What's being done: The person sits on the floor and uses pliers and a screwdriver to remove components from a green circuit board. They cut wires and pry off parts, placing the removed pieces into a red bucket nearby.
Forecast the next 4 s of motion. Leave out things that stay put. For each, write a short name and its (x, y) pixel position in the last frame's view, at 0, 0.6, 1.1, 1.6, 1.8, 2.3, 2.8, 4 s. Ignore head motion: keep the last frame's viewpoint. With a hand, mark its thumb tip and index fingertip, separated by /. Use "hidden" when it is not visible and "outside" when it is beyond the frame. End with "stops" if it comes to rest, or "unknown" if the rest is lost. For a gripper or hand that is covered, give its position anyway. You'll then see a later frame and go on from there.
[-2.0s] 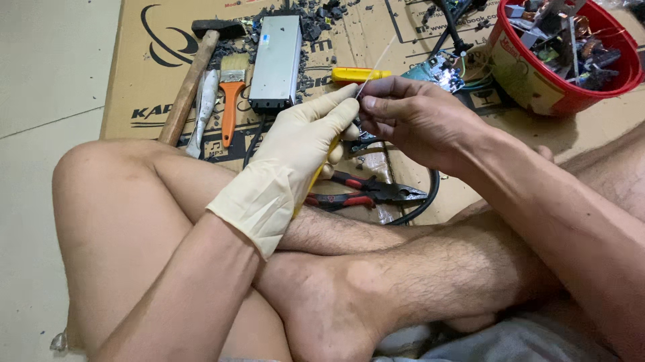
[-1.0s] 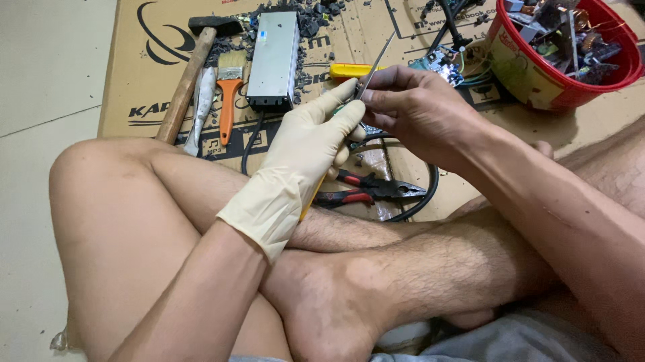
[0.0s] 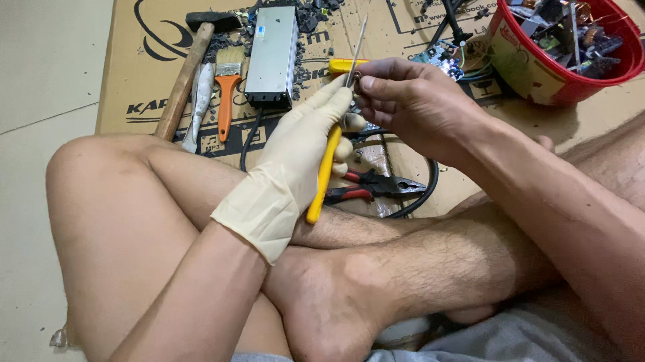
yellow-handled knife: (339, 121) (341, 119) (342, 120) (354, 101) (355, 103) (353, 105) (344, 129) (344, 131)
small dark electronic component: (356, 77) (357, 77) (360, 77) (369, 64) (372, 68) (369, 78) (365, 82) (365, 89)
left hand: (347, 93)/(353, 77) (350, 93)/(357, 74) (353, 94)/(362, 72) (362, 98)/(363, 65) (362, 103)/(366, 69) (363, 108)/(367, 70) (358, 106)/(362, 71) (351, 106)/(362, 86)
right hand: (362, 89)/(361, 76) (362, 87)/(361, 78) (367, 85)/(365, 70) (378, 73)/(375, 54) (377, 75)/(379, 56) (376, 91)/(382, 69) (370, 78)/(368, 73) (367, 86)/(362, 82)

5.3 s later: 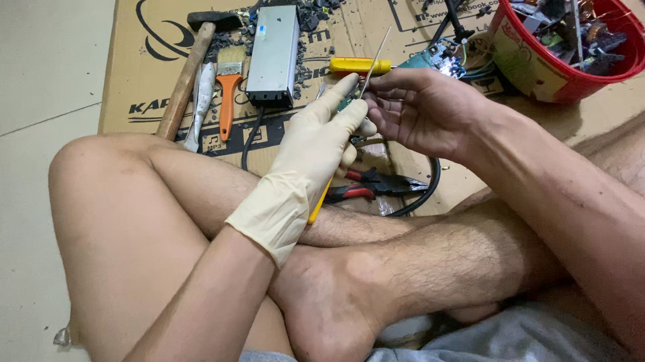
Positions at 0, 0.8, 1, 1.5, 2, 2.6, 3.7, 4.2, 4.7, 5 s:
yellow-handled knife: (352, 121) (350, 121) (350, 122) (350, 116) (352, 116) (356, 109) (346, 117) (340, 125) (336, 131) (334, 123)
small dark electronic component: (363, 84) (365, 80) (364, 82) (366, 80) (365, 78) (369, 72) (367, 73) (363, 79) stops
left hand: (360, 105)/(355, 75) (361, 105)/(359, 76) (361, 107)/(359, 75) (360, 106)/(359, 74) (360, 103)/(361, 77) (366, 99)/(362, 66) (361, 101)/(362, 68) (353, 106)/(361, 75) (354, 113)/(358, 81) (347, 116)/(352, 88)
right hand: (372, 89)/(364, 87) (372, 90)/(357, 68) (373, 93)/(358, 70) (372, 93)/(359, 68) (371, 83)/(369, 68) (375, 79)/(370, 65) (372, 83)/(364, 70) (368, 90)/(358, 79) (367, 97)/(364, 86) (370, 93)/(371, 82)

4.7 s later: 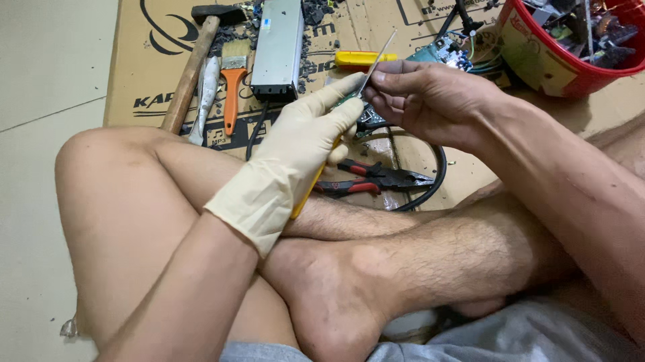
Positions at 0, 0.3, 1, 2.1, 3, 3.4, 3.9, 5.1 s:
yellow-handled knife: (345, 123) (344, 115) (346, 114) (292, 82) (297, 82) stops
green circuit board with wires: (423, 56) (423, 56) (423, 56) (389, 87) (385, 89) (388, 89) (387, 88) (391, 85)
small amber-handled screwdriver: (326, 83) (326, 83) (326, 83) (326, 83) (300, 89) (308, 105) (320, 101) (336, 99)
left hand: (362, 105)/(366, 73) (354, 109)/(359, 81) (359, 99)/(368, 77) (291, 125)/(301, 111) (299, 117)/(292, 125) (312, 120)/(306, 134) (333, 117)/(307, 138) (338, 116)/(348, 120)
right hand: (374, 89)/(371, 78) (378, 85)/(378, 74) (375, 94)/(378, 81) (393, 101)/(373, 70) (373, 123)/(376, 84) (386, 110)/(385, 76) (381, 109)/(397, 57) (380, 106)/(399, 57)

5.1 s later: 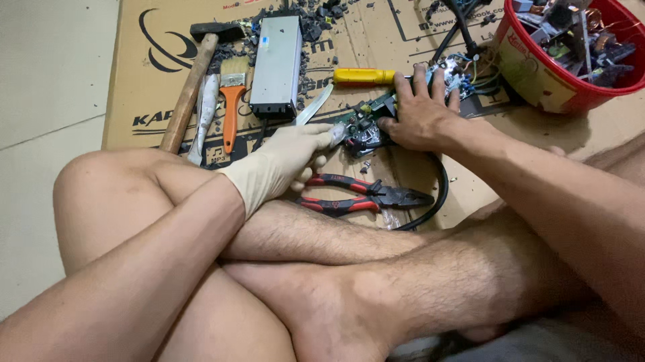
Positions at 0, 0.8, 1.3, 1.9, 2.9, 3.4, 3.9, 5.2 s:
green circuit board with wires: (390, 108) (389, 108) (392, 106) (400, 109) (419, 101) (419, 97) (417, 96) (413, 104)
red and black pliers: (377, 195) (377, 195) (377, 195) (377, 195) (360, 190) (277, 126) (308, 135) (331, 127)
small amber-handled screwdriver: (336, 133) (336, 138) hidden hidden (302, 159) stops
left hand: (337, 137)/(347, 140) (335, 145)/(335, 166) (309, 138)/(309, 161) (335, 110)/(333, 119) (341, 221)/(324, 190) (257, 170)/(247, 143) (286, 155)/(266, 134) (309, 150)/(309, 98)
right hand: (379, 125)/(397, 76) (380, 125)/(398, 77) (380, 121)/(399, 79) (395, 132)/(406, 95) (365, 130)/(371, 114) (350, 143)/(363, 128) (358, 147)/(363, 128) (380, 181)/(394, 110)

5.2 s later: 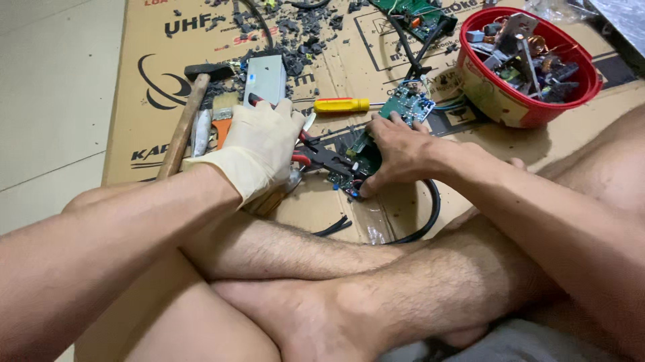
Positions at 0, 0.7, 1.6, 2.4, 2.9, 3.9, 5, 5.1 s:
green circuit board with wires: (383, 129) (383, 130) (380, 132) (381, 128) (375, 125) (372, 121) stops
red and black pliers: (313, 153) (314, 155) (322, 205) (334, 197) (320, 189) (320, 165) (311, 163) (310, 163)
left hand: (293, 175)/(291, 128) (293, 167)/(297, 134) (345, 206)/(349, 224) (357, 189)/(356, 203) (338, 199)/(338, 199) (340, 187)/(314, 195) (313, 191)/(286, 188) (310, 190)/(286, 188)
right hand: (359, 199)/(369, 135) (361, 202)/(367, 136) (357, 206)/(368, 136) (357, 189)/(377, 118) (349, 167)/(378, 119) (336, 165)/(371, 109) stops

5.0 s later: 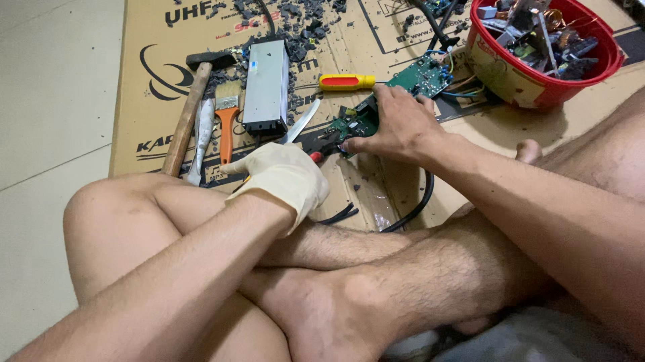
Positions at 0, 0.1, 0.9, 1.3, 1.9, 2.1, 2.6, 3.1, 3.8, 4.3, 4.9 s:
green circuit board with wires: (378, 105) (377, 105) (377, 104) (378, 104) (379, 116) (375, 119) (379, 116) (379, 115) (378, 116) (383, 112) (386, 107)
red and black pliers: (315, 150) (315, 150) (322, 150) (316, 153) (325, 153) (323, 159) (333, 171) (337, 166) (320, 148) (317, 145) (335, 152)
left hand: (318, 178)/(291, 176) (315, 177)/(291, 175) (309, 169)/(308, 172) (330, 220)/(312, 205) (333, 179)/(309, 180) (340, 180)/(321, 180) (356, 178)/(355, 191) (364, 170)/(364, 179) (346, 164)/(343, 171) (328, 187)/(307, 202) (315, 175)/(310, 177)
right hand: (344, 152)/(377, 92) (345, 151)/(377, 93) (347, 151)/(376, 96) (346, 174)/(374, 91) (354, 93)/(379, 95) (361, 93)/(378, 93) (361, 88)/(376, 92) (365, 88)/(376, 95) (367, 89)/(375, 96) (370, 105)/(375, 93) (367, 107)/(381, 91)

